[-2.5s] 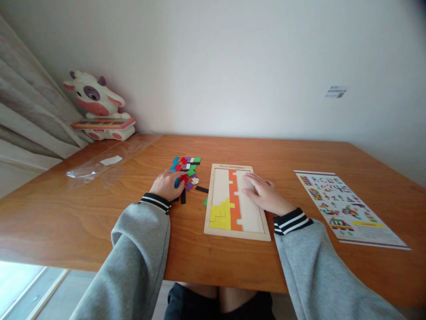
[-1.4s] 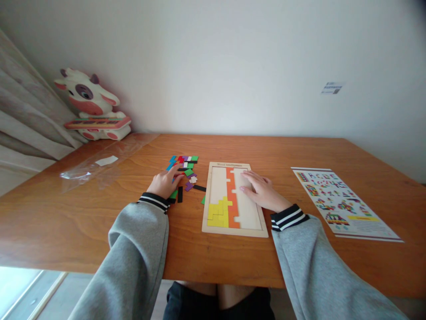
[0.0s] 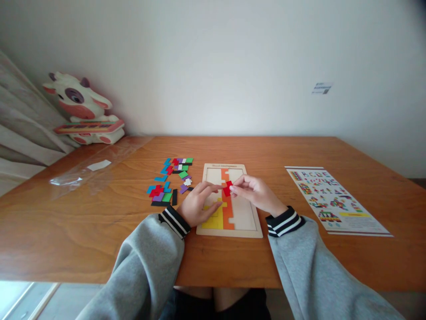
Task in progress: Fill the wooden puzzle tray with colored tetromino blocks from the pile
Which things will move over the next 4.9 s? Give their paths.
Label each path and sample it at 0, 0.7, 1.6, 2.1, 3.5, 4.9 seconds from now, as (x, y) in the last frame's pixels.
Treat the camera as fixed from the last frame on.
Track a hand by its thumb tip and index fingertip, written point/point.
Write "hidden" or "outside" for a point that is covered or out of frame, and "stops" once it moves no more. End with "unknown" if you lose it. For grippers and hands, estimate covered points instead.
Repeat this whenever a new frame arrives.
red Z-shaped block: (228, 188) (239, 223) stops
left hand: (220, 202)/(224, 188) (213, 202)/(220, 201) (213, 203)/(221, 202) (211, 196)/(216, 193) (179, 187)/(180, 180) (183, 193)/(177, 189)
right hand: (231, 189)/(233, 190) (237, 223)/(239, 221) (235, 201)/(238, 207) (241, 185)/(239, 186) stops

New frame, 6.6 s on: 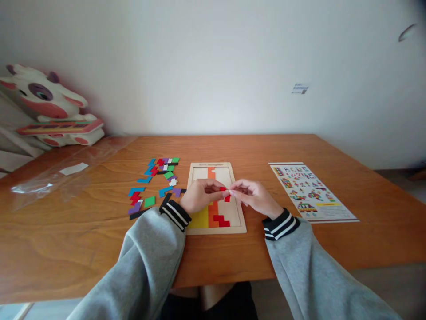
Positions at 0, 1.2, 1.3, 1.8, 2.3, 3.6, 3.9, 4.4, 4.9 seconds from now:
red Z-shaped block: (225, 194) (232, 214) (232, 215) (232, 220) stops
left hand: (231, 196)/(226, 194) (227, 205)/(230, 202) (227, 206)/(231, 205) (228, 210)/(231, 207) (226, 208)/(231, 206) (158, 175)/(158, 178) (161, 174)/(160, 172) (163, 175)/(164, 175) (162, 176)/(163, 172)
right hand: (230, 192)/(228, 191) (232, 213)/(231, 211) (232, 214)/(232, 213) (230, 217)/(234, 216) (231, 214)/(231, 215) (232, 195)/(231, 200) (232, 193)/(232, 200) stops

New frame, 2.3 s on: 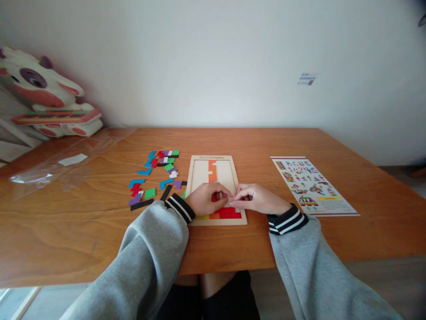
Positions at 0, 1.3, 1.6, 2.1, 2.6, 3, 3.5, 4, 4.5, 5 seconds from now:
red Z-shaped block: (154, 163) hidden (161, 164) hidden hidden hidden (225, 191) (226, 193) (236, 188) (234, 199)
left hand: (227, 201)/(232, 199) (158, 168)/(158, 170) (161, 167)/(160, 164) (163, 167)/(164, 168) (162, 168)/(163, 164) (163, 163)/(165, 162) (227, 193)/(223, 192) (225, 192)/(221, 185) (221, 184)/(217, 184) (220, 185)/(216, 182)
right hand: (232, 206)/(232, 208) (233, 188)/(231, 193) (233, 186)/(233, 193) (233, 187)/(232, 190) (233, 186)/(232, 190) (233, 186)/(232, 189) (228, 194)/(226, 189) (230, 198)/(221, 188) (234, 186)/(238, 181) (229, 198)/(229, 195)

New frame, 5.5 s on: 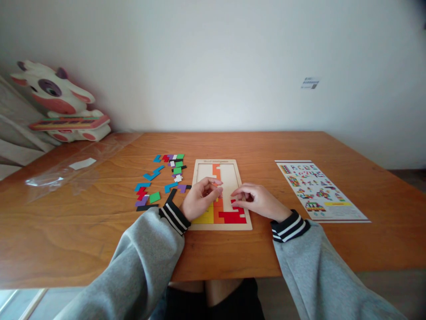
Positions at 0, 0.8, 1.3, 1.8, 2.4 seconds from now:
left hand: (225, 189)/(221, 186) (216, 183)/(213, 179) (169, 179)/(164, 170) (156, 186)/(156, 186) (182, 178)/(181, 174)
right hand: (232, 205)/(233, 199) (235, 195)/(236, 197) stops

